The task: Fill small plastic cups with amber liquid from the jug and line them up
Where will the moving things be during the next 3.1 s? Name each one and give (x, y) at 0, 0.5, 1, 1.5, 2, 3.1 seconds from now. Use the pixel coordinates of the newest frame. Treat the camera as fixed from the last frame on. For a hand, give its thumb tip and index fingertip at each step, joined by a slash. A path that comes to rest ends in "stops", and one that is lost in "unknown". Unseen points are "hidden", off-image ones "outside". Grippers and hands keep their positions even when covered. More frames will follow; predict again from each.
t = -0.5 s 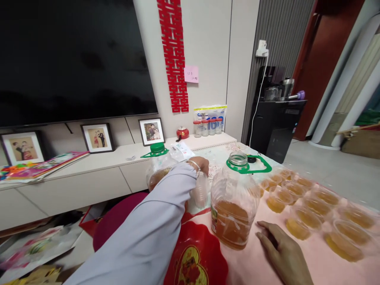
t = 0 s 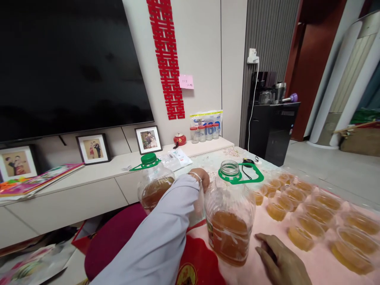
small clear plastic cup: hidden (207, 176) (197, 210) (176, 276) (176, 269) (176, 269)
right hand: (261, 243)/(256, 239) (260, 244)/(257, 237) (257, 241)/(260, 234) (256, 241)/(260, 234) (256, 242)/(260, 235) (262, 237)/(261, 225)

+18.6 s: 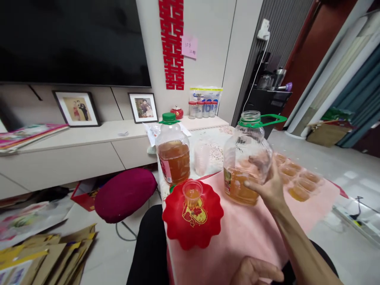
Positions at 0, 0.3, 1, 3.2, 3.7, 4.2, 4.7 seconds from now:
open clear jug with green handle: (246, 162) (233, 160) stops
small clear plastic cup: (192, 194) (192, 194) (192, 193) (295, 201) stops
right hand: (242, 181)/(266, 149) (230, 175)/(249, 149) (255, 170)/(255, 159) (307, 195)/(299, 194) (306, 195)/(299, 196) (322, 201)/(312, 207) (271, 195)/(269, 209)

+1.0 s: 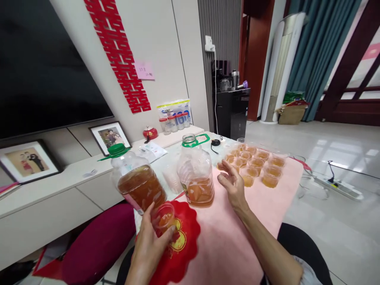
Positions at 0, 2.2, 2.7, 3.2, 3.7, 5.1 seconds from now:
small clear plastic cup: (164, 219) (266, 189) stops
right hand: (218, 174)/(220, 162) (274, 180)/(269, 181) (274, 180)/(270, 183) (281, 184)/(278, 191) (238, 194)/(242, 208) (224, 195)/(230, 207)

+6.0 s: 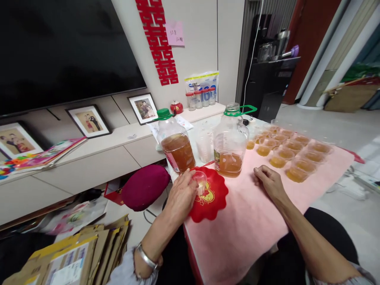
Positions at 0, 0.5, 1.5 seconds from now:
left hand: (196, 188)/(198, 185) (203, 209)/(211, 196) (232, 239)/(244, 234)
right hand: (253, 168)/(253, 173) (257, 167)/(255, 170) (253, 165)/(252, 156)

